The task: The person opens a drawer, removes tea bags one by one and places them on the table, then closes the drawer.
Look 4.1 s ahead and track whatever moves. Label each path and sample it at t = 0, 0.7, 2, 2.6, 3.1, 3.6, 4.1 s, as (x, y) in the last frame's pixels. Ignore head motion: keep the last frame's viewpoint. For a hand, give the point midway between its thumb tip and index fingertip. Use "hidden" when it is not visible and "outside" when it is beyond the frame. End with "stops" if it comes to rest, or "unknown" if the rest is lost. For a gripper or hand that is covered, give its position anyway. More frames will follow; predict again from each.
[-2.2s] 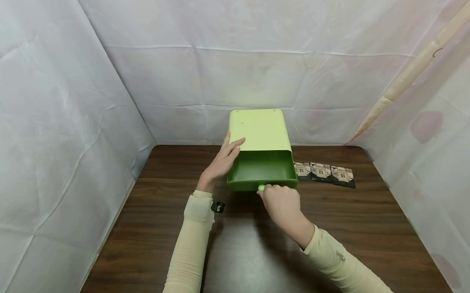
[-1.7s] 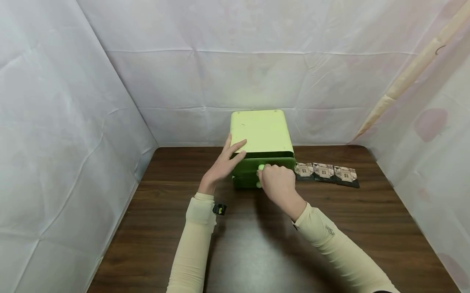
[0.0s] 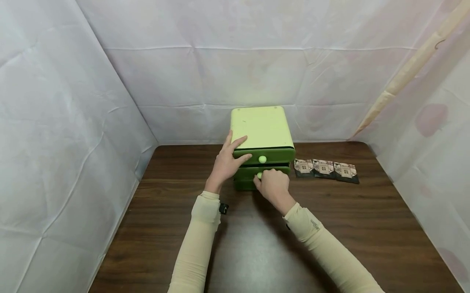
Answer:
green drawer with round knob: (258, 173) (262, 183) (263, 192) stops
right hand: (261, 183) (263, 202) (265, 219) (264, 186) (263, 184) (262, 181) unknown

